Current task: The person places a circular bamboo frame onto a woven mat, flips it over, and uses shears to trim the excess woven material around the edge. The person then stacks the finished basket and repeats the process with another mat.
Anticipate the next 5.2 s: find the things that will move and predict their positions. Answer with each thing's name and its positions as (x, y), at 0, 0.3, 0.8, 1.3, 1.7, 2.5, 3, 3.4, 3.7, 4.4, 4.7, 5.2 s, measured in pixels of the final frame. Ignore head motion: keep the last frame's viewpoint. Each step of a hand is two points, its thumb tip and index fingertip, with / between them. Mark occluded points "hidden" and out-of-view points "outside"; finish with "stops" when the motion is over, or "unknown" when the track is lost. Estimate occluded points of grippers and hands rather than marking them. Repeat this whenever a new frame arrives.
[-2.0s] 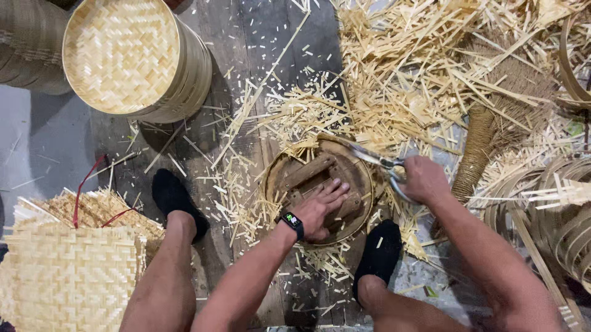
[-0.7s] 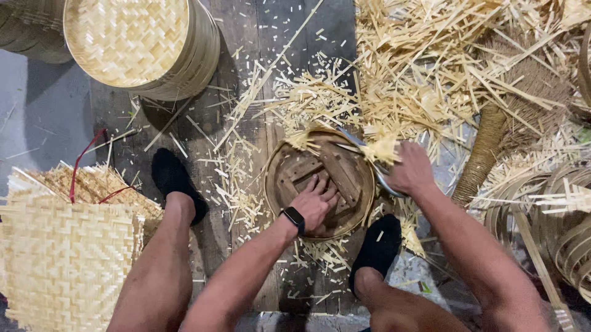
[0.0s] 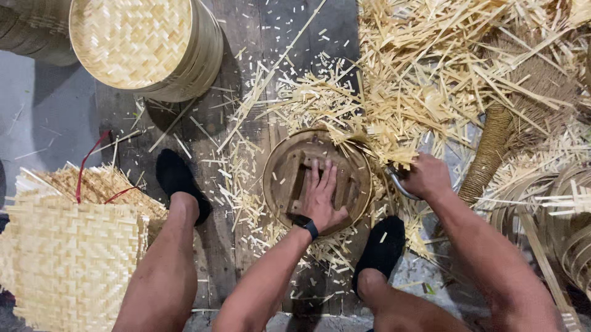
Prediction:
metal shears: (388, 170) (391, 173) (380, 161) (428, 150) (444, 147) stops
round wooden mold: (317, 183) (319, 187) (317, 186) (321, 188) (332, 191) (325, 189) (325, 190) (326, 174) (321, 175) (356, 163) (379, 199) (344, 182)
round woven bamboo basket: (317, 183) (319, 187) (317, 186) (321, 188) (333, 190) (325, 189) (325, 190) (326, 174) (321, 175) (338, 159) (273, 154) (314, 165)
left hand: (343, 210)/(332, 165) (337, 222)/(343, 178) (336, 218)/(349, 188) (337, 225)/(349, 224) (342, 134)/(335, 136) (292, 152)/(287, 149) (276, 194)/(275, 194) (302, 218)/(294, 213) (305, 221)/(298, 219) (315, 191)/(306, 162) (229, 153)/(230, 150) (254, 129)/(251, 137)
right hand: (393, 173)/(397, 163) (390, 175)/(404, 171) (399, 170)/(400, 167) (429, 162)/(439, 162) (382, 183)/(390, 176) (372, 197)/(373, 197) (368, 202)/(375, 206) (373, 193)/(378, 191) (367, 193)/(377, 189) (377, 170)/(353, 158) (417, 179)/(396, 176) (392, 191)/(374, 199)

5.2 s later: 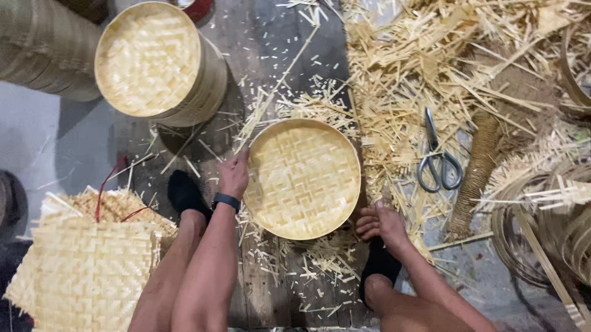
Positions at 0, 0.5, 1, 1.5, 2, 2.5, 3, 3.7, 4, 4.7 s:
round wooden mold: (328, 193) (293, 178) (293, 178) (293, 178) (293, 178) (293, 178) (293, 178) (293, 178) (293, 178) hidden
round woven bamboo basket: (301, 179) (299, 156) (128, 51) (124, 58) (135, 79) stops
square woven bamboo mat: (92, 281) (92, 281) (92, 281) (92, 281) (74, 268) (17, 288) (50, 274) (85, 263) (78, 263) (303, 190)
left hand: (245, 149)/(242, 156) (344, 203)/(339, 180) (172, 102)/(179, 89) (169, 109)/(171, 94) (151, 271)/(107, 255) (38, 310)/(34, 301) (93, 265)/(95, 263) (162, 256)/(133, 250) (159, 255)/(130, 248) (294, 245)/(303, 230)
right hand: (380, 203)/(364, 211) (366, 223)/(370, 229) (363, 222)/(366, 224) (362, 220)/(367, 222) (363, 217)/(367, 216) (364, 211)/(370, 211) (363, 211)/(367, 211) (365, 208)/(370, 206) (364, 207)/(369, 205) (375, 185)/(375, 189)

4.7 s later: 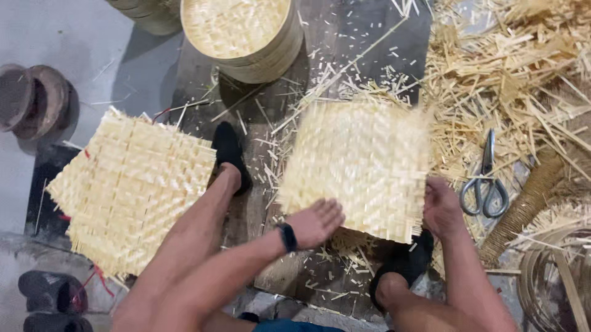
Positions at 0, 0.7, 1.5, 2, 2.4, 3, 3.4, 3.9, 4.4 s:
thin bamboo hoop: hidden hidden hidden hidden outside outside (465, 185) (383, 155) (363, 160)
left hand: (333, 220)/(345, 208) (303, 169)/(299, 170) (310, 172)/(294, 161) (301, 170)/(286, 164) (294, 161)/(259, 146) (382, 140)/(416, 138) (330, 137)/(338, 162) (290, 140)/(303, 147) (308, 160)/(302, 153)
right hand: (422, 186)/(419, 191) (382, 194)/(401, 173) (354, 204)/(360, 177) outside outside outside outside (469, 165)/(471, 151) (417, 166)/(425, 155)

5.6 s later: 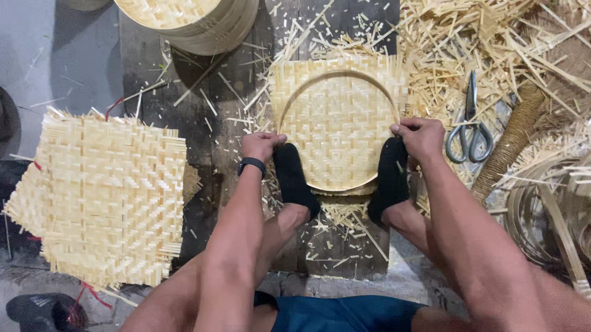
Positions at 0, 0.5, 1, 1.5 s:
square woven bamboo mat: (340, 124) (340, 124) (340, 124) (346, 140)
thin bamboo hoop: (339, 132) (343, 136) (345, 134) (345, 146)
left hand: (284, 138)/(277, 140) (335, 81)/(334, 74) (333, 78)/(334, 72) (334, 86)/(323, 99)
right hand: (394, 127)/(403, 122) (321, 186)/(321, 156) (317, 185)/(321, 154) (358, 85)/(359, 89)

